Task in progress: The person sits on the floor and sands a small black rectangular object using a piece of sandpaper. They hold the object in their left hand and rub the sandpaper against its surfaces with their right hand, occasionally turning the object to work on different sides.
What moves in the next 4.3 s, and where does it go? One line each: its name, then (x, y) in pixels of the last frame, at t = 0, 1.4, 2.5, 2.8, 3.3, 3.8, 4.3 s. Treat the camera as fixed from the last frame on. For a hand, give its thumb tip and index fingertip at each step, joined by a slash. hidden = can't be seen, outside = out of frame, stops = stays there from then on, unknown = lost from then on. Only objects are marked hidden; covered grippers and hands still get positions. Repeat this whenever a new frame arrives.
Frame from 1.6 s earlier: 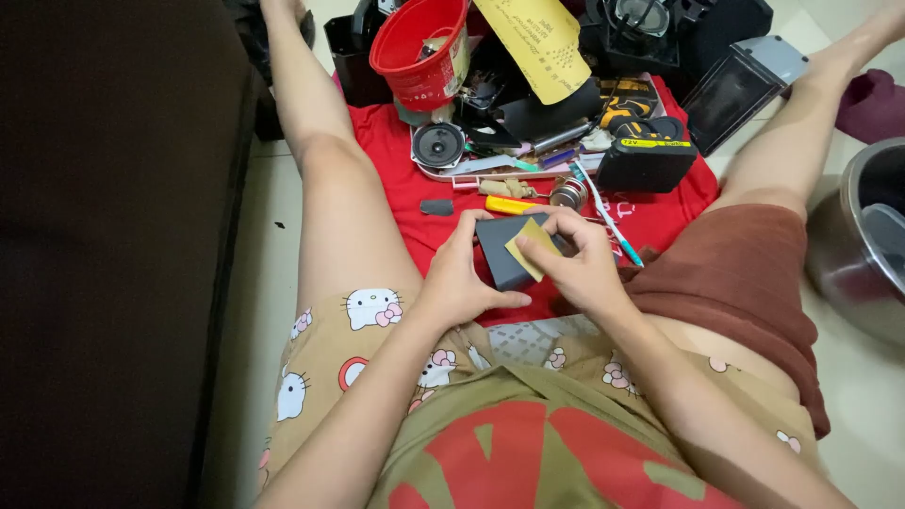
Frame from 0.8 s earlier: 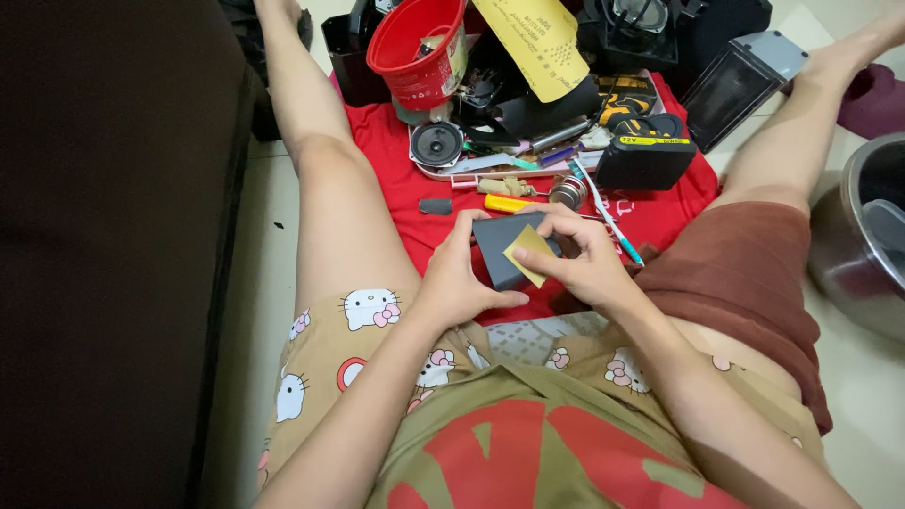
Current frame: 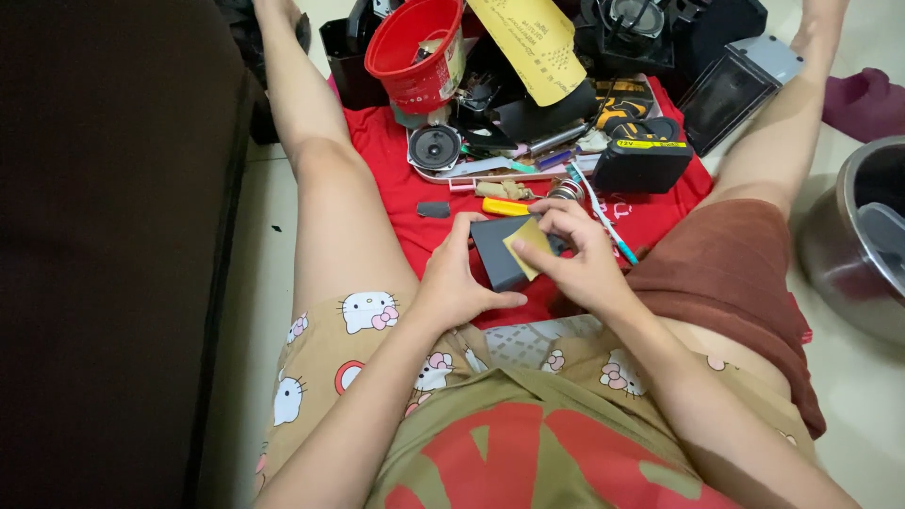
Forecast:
small black plastic box: (502, 253) (505, 249) (489, 232) (493, 236) (485, 234) (489, 238) (491, 239)
small yellow sandpaper piece: (529, 247) (496, 260) (509, 253) (527, 243) (538, 239) (541, 233) (532, 234)
left hand: (523, 302)/(489, 227) (521, 301)/(486, 228) (512, 282)/(466, 222) (514, 284)/(471, 224) (507, 269)/(461, 219) (514, 275)/(467, 219) (514, 285)/(472, 221)
right hand: (513, 246)/(537, 245) (495, 257)/(520, 258) (502, 250)/(526, 263) (519, 239)/(534, 250) (532, 233)/(545, 242) (535, 229)/(548, 243) (528, 232)/(539, 239)

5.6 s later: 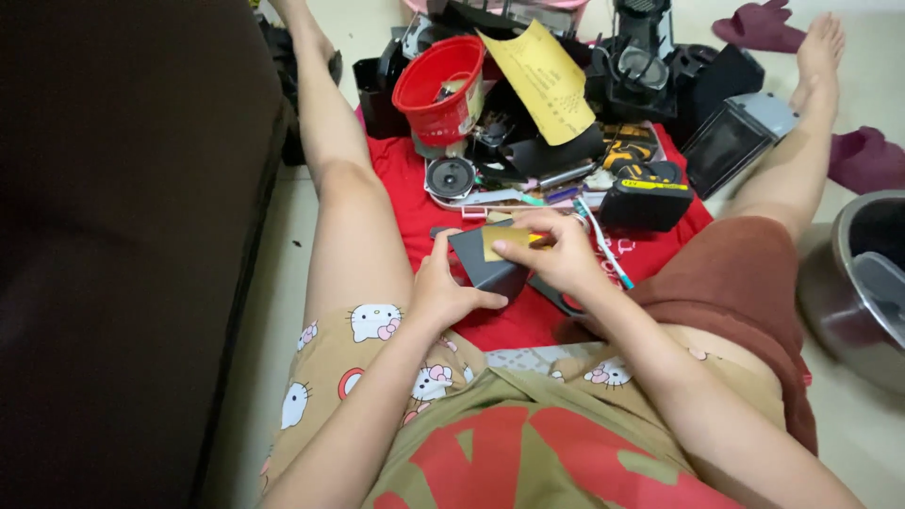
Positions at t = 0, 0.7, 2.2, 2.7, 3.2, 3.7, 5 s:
small black plastic box: (486, 260) (496, 227) (487, 202) stops
small yellow sandpaper piece: (505, 243) (542, 198) hidden (563, 224) stops
left hand: (502, 305)/(464, 236) (519, 328)/(485, 322) (472, 302)/(467, 317) (477, 291)/(463, 309) (485, 297)/(480, 304) (429, 306)/(425, 314) (471, 314)/(454, 314)
right hand: (496, 249)/(509, 231) (539, 198)/(551, 211) (482, 308)/(486, 312) (481, 272)/(490, 284) (496, 275)/(506, 278) (441, 292)/(446, 306) (512, 258)/(515, 283)

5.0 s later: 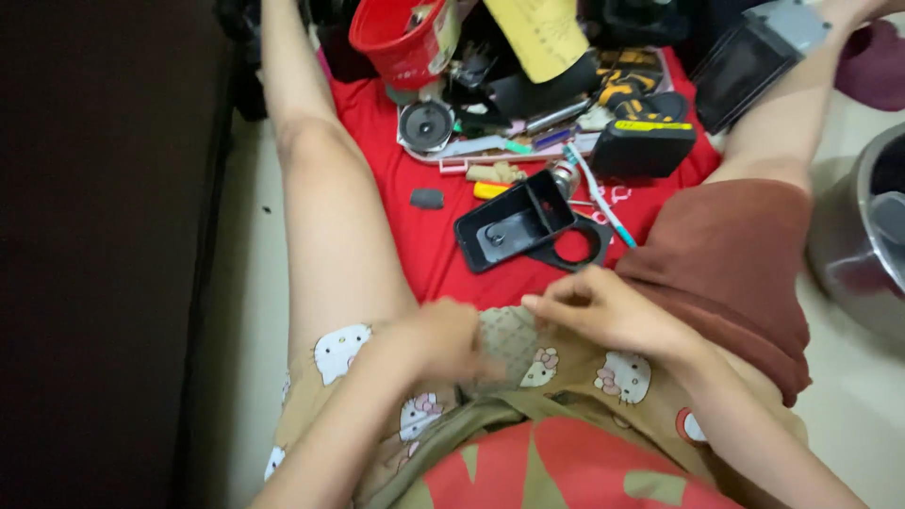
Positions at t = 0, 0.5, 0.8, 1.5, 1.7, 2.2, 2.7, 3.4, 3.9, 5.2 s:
small black plastic box: (513, 221) (513, 221) (533, 252) (535, 259) (534, 262) (521, 265) (529, 257) (529, 257) (529, 257) (578, 282)
small dark grey sandpaper scrap: (427, 198) (427, 198) (427, 198) (455, 231) (453, 220) (468, 223) (531, 267) (526, 265) (603, 140) hidden
left hand: (486, 373)/(467, 364) (456, 318)/(460, 318) (440, 260)/(427, 227) (437, 240)/(434, 217) (433, 234)/(440, 220) (450, 214)/(462, 229) (513, 245)/(512, 268) (516, 239)/(522, 271) (477, 221)/(491, 247) (573, 271)/(569, 273)
right hand: (537, 308)/(539, 335) (590, 268)/(576, 254) (572, 246)/(592, 228) (572, 257)/(585, 226) (574, 257)/(583, 231) (561, 249)/(571, 223) (515, 267)/(517, 253) (528, 253)/(528, 268) (620, 137)/(648, 138) (573, 228)/(575, 226)

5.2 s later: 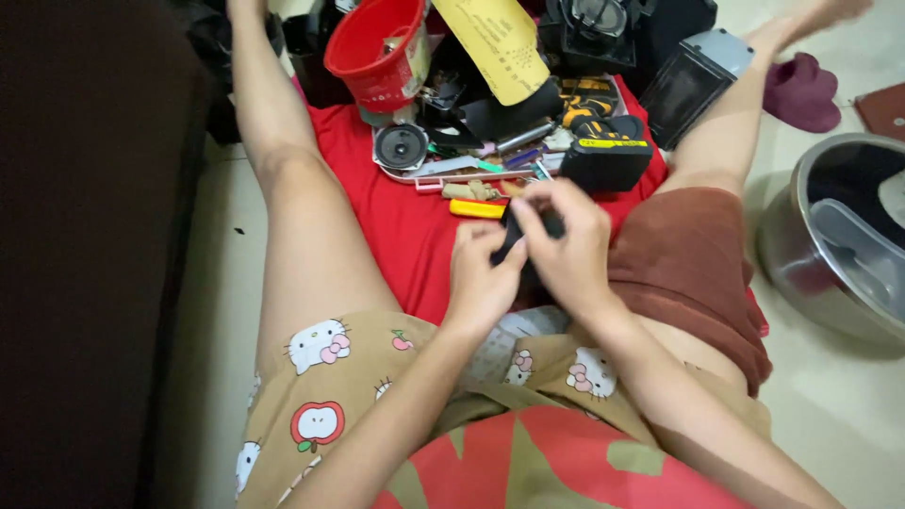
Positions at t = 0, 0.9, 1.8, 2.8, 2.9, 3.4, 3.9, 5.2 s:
small black plastic box: (523, 247) (482, 265) (472, 268) stops
small yellow sandpaper piece: hidden (487, 211) (498, 233) (478, 250) stops
left hand: (525, 247)/(522, 250) (468, 219)/(460, 257) (449, 217)/(451, 243) stops
right hand: (517, 199)/(518, 196) (490, 216)/(497, 219) (475, 238)/(482, 239) (455, 243)/(463, 221) (456, 242)/(463, 223) (462, 260)/(469, 229) (458, 248)/(464, 228) (456, 259)/(470, 216)

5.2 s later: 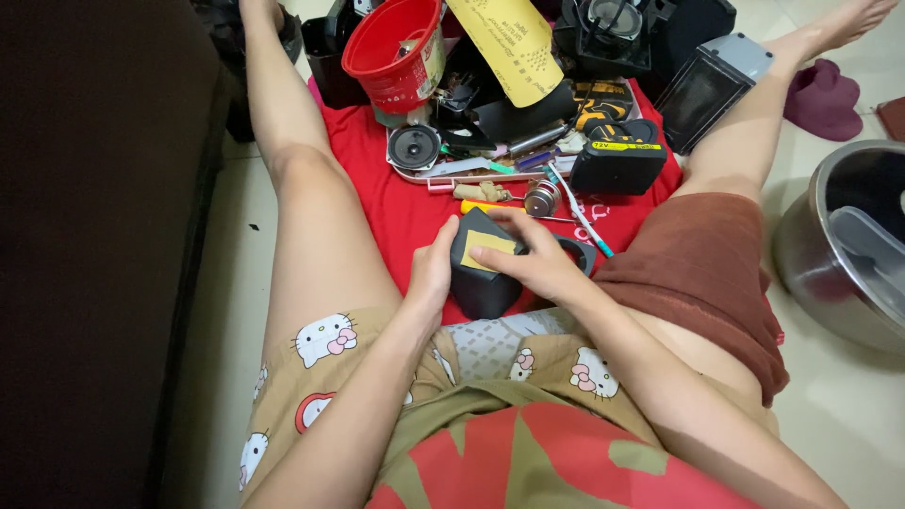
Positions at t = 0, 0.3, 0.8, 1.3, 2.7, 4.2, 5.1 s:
small yellow sandpaper piece: (488, 250) (489, 250) (494, 240) (492, 243) (495, 243) (501, 237) (507, 232)
right hand: (466, 257)/(481, 214) (475, 261)/(483, 242) (478, 240)/(485, 233) (478, 240)/(486, 231) (479, 243)/(476, 221) (488, 235)/(484, 216) (494, 229)/(490, 210)

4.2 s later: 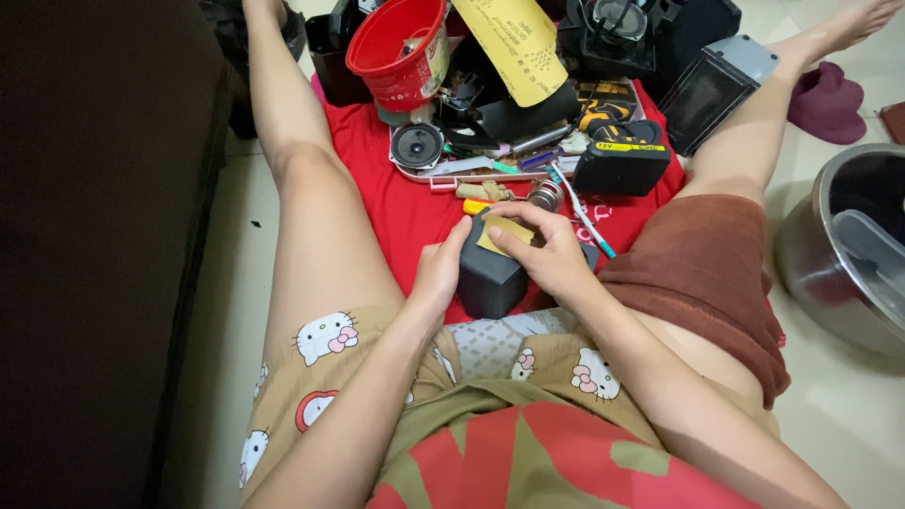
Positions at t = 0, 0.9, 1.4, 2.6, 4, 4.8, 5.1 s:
small black plastic box: (493, 269) (496, 270) (496, 268) (496, 267) (471, 267) stops
left hand: (475, 218)/(477, 245) (479, 218)/(480, 248) (480, 220)/(479, 245) (479, 220)/(478, 249) (426, 223)/(439, 244) stops
right hand: (492, 234)/(488, 215) (498, 228)/(494, 209) (498, 231)/(494, 211) (499, 227)/(508, 206) (519, 242)/(517, 220) (508, 248)/(508, 224) (508, 256)/(506, 231)

